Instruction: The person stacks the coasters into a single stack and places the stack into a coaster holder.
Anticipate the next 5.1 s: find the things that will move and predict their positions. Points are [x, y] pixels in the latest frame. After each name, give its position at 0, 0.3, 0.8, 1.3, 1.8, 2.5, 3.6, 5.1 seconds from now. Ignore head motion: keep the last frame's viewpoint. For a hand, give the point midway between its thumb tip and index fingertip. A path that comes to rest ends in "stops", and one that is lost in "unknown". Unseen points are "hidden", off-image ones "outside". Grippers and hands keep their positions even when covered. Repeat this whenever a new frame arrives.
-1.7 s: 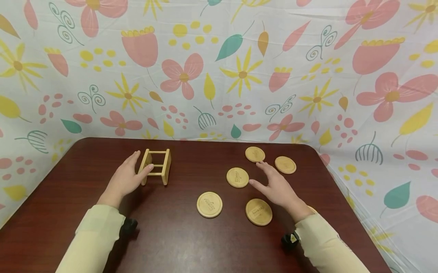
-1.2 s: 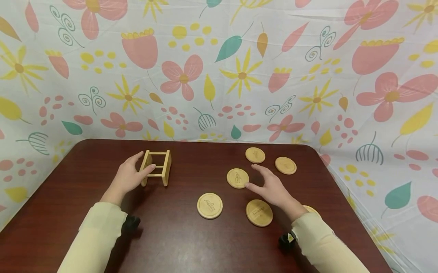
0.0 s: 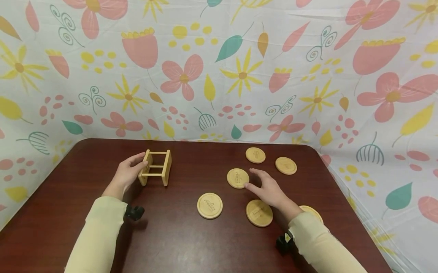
right hand: [254, 176] [254, 176] [251, 177] [248, 178] [246, 178] [245, 177] [247, 178] [246, 181]

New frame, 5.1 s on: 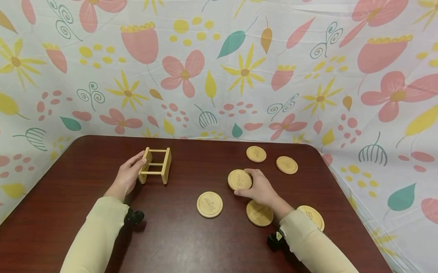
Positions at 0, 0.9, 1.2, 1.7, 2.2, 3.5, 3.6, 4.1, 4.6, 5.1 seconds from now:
round wooden coaster: [240, 180] [234, 185] [231, 186] [228, 190] [224, 193] [215, 200] [214, 200] [211, 202] stops
right hand: [246, 180] [241, 185] [239, 187] [235, 190] [231, 193] [222, 200] [222, 201] [218, 203] stops

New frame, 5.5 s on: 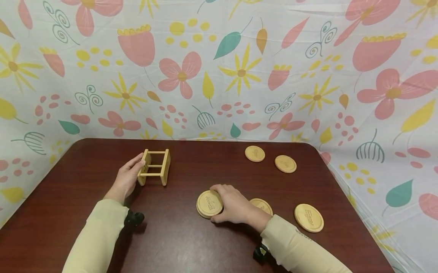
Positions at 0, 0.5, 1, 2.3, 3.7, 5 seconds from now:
round wooden coaster: [209, 202] [210, 202] [215, 197] [218, 190] stops
round wooden coaster: [209, 206] [209, 206] [214, 200] [217, 193] stops
right hand: [218, 204] [219, 204] [223, 199] [227, 191] [239, 196] [259, 205]

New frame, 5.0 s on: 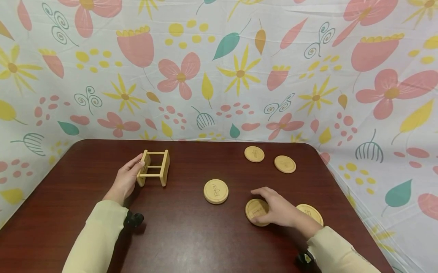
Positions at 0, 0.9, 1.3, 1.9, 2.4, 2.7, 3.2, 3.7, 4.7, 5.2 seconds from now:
darker round wooden coaster: [258, 212] [259, 212] [259, 213] [255, 205] [253, 198] [250, 194] [243, 192] [238, 190] [227, 188] [224, 188]
right hand: [258, 205] [264, 212] [264, 212] [260, 206] [258, 198] [257, 194] [250, 191] [244, 190] [233, 187] [230, 186]

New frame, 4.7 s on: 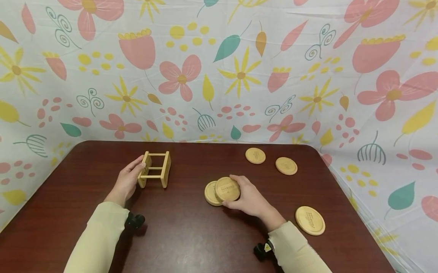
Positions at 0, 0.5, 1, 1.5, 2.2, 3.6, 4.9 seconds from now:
darker round wooden coaster: [227, 190] [225, 189] [221, 189] [220, 189] [218, 190] stops
right hand: [234, 189] [231, 187] [227, 188] stops

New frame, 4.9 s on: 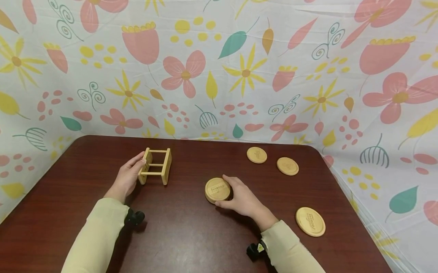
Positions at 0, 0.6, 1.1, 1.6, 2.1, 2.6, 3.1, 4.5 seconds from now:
right hand: [226, 189] [232, 188] [236, 188] [241, 189] [248, 190] [258, 192] [270, 192] [296, 195]

